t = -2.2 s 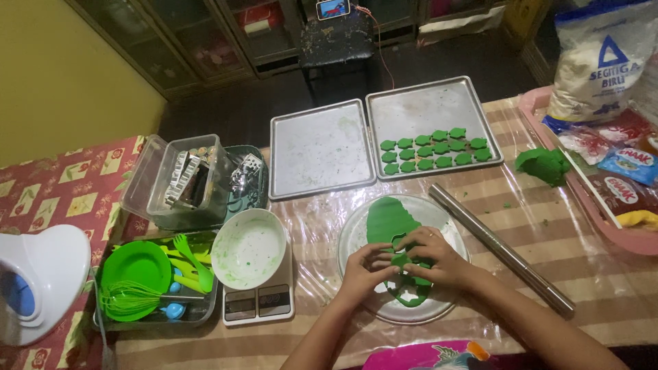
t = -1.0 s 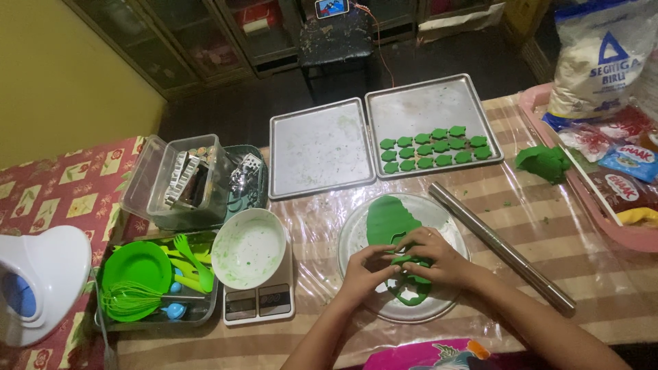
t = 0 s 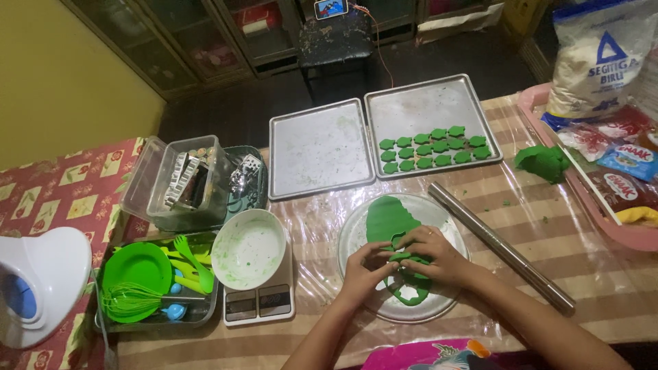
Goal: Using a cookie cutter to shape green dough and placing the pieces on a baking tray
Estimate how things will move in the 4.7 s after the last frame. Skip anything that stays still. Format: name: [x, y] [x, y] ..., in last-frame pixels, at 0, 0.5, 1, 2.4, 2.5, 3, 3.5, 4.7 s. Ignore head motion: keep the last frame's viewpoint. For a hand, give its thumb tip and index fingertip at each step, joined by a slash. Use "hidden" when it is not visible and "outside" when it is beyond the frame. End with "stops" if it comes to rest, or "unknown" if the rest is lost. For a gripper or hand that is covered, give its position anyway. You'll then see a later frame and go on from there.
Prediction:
leaf-shaped green dough piece: [400, 256] [399, 257] [399, 256] [468, 126] [468, 127] [466, 130] [464, 123] [464, 123]
left hand: [399, 266]/[392, 243] [399, 265]/[392, 242] [395, 265]/[391, 246] [384, 253]/[382, 244] [382, 251]/[381, 244] [382, 253]/[381, 244] [381, 252]/[379, 239] [391, 270]/[381, 232]
right hand: [400, 263]/[402, 259] [399, 264]/[400, 258] [402, 263]/[399, 259] [478, 124]/[476, 121] [477, 126]/[475, 123] [468, 137]/[471, 129] [412, 227]/[410, 210] [400, 221]/[402, 213]

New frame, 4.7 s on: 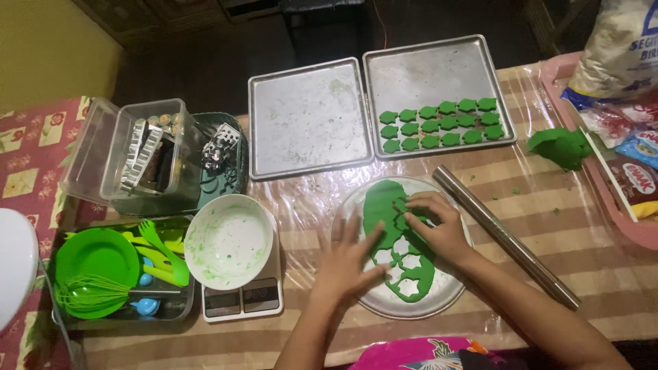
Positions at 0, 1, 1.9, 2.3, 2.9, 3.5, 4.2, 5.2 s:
small metal cookie cutter: [402, 221] [395, 225] [393, 228] [386, 237] stops
left hand: [393, 271]/[382, 227] [371, 244]/[374, 240] [373, 251]/[377, 248] [380, 248]/[378, 235] stops
right hand: [404, 215]/[406, 206] [401, 224]/[401, 215] [399, 226]/[400, 220] [392, 239]/[390, 227] stops

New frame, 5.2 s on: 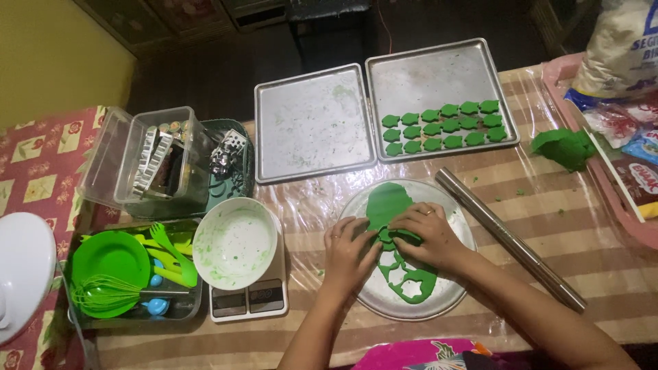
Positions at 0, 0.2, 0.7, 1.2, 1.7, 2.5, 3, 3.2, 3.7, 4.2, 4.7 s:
left hand: [381, 244]/[376, 234] [381, 242]/[377, 230] [363, 233]/[365, 225] [365, 240]/[365, 230] [373, 251]/[371, 239] stops
right hand: [393, 239]/[390, 229] [393, 238]/[388, 228] [389, 242]/[385, 232] [384, 247]/[385, 236] [387, 244]/[388, 239] [386, 244]/[386, 236] [386, 245]/[387, 237] [385, 245]/[387, 237] [381, 249]/[381, 236] stops

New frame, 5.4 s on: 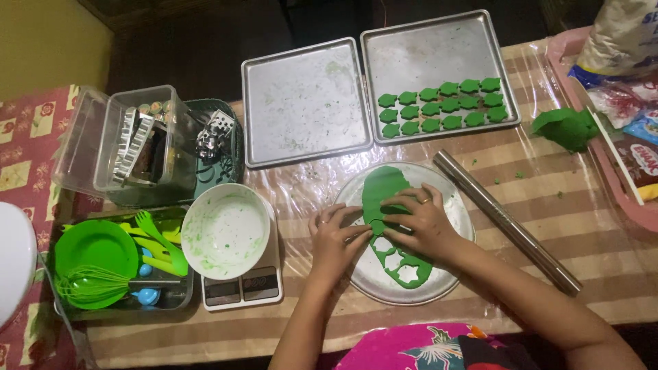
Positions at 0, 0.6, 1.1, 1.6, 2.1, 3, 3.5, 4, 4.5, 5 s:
left hand: [371, 233]/[369, 230] [372, 232]/[369, 224] [369, 226]/[349, 218] [375, 230]/[349, 213] [373, 229]/[364, 220] [372, 229]/[369, 224] stops

